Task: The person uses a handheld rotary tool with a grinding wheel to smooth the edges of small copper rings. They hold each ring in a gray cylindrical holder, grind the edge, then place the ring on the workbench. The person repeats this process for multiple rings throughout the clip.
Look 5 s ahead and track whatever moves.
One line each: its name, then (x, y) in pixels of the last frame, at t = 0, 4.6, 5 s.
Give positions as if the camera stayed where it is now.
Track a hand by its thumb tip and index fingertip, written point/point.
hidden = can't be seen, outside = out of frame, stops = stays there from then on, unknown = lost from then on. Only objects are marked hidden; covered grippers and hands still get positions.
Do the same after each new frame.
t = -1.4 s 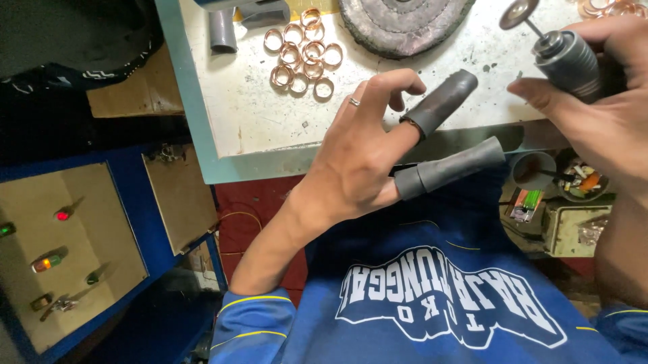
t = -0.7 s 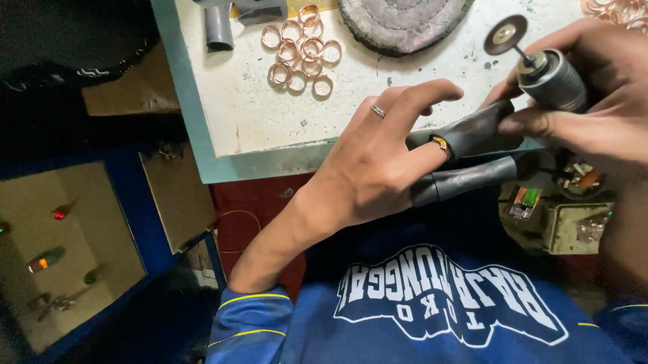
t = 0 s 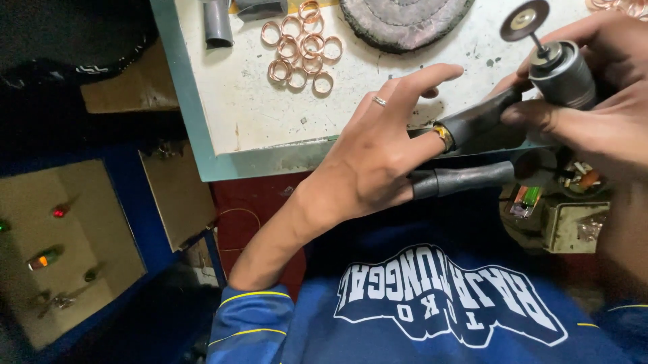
handheld rotary tool with grinding wheel: (563, 75) (643, 10) (499, 68)
left hand: (403, 162)/(427, 143) (359, 37)/(364, 59) (377, 38)/(408, 28)
right hand: (501, 112)/(538, 55) outside (470, 78)/(492, 38)

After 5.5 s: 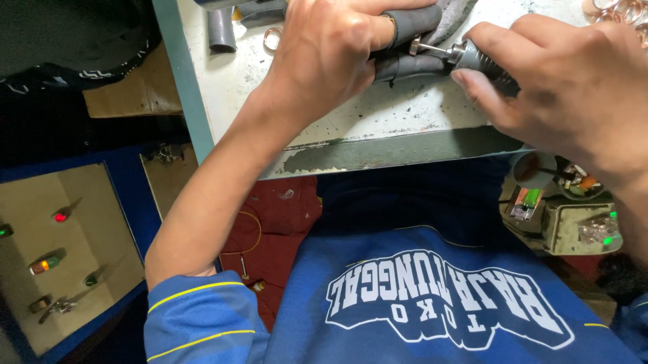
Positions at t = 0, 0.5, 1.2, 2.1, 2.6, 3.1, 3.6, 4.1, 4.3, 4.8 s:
left hand: (367, 31)/(412, 26) (346, 37)/(369, 45) (354, 36)/(381, 45) (359, 38)/(392, 37) (355, 37)/(375, 41) (360, 31)/(399, 29) (372, 18)/(422, 16) (366, 24)/(422, 17) (363, 26)/(404, 29) (370, 22)/(407, 25)

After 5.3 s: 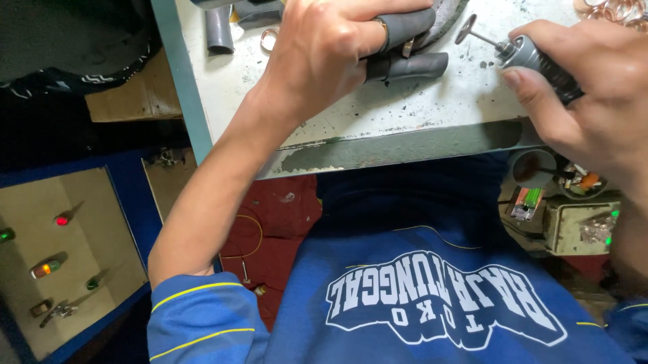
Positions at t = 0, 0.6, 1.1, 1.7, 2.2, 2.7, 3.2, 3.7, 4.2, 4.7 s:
handheld rotary tool with grinding wheel: (538, 64) (483, 68) (468, 67) (469, 66) (514, 66) (540, 75) (541, 76) (561, 88) (594, 143) (574, 197)
small copper ring: (408, 47) (401, 49) (400, 51) (401, 50) (404, 47) (342, 65) (314, 92) (314, 92) (314, 92) hidden
left hand: (358, 28)/(398, 25) (376, 29)/(391, 37) (368, 30)/(397, 29) (371, 32)/(403, 27) (359, 29)/(407, 23) (350, 53)/(335, 55) (340, 121)/(284, 66) (331, 127)/(322, 120) (320, 137)/(312, 124) (317, 130)/(316, 126)
right hand: (512, 69)/(516, 32) (462, 77)/(473, 38) (450, 78)/(468, 45) (452, 76)/(469, 44) (487, 74)/(493, 41) (519, 78)/(526, 47) (522, 79)/(532, 46) (545, 101)/(564, 39) (576, 160)/(605, 110) (564, 214)/(559, 174)

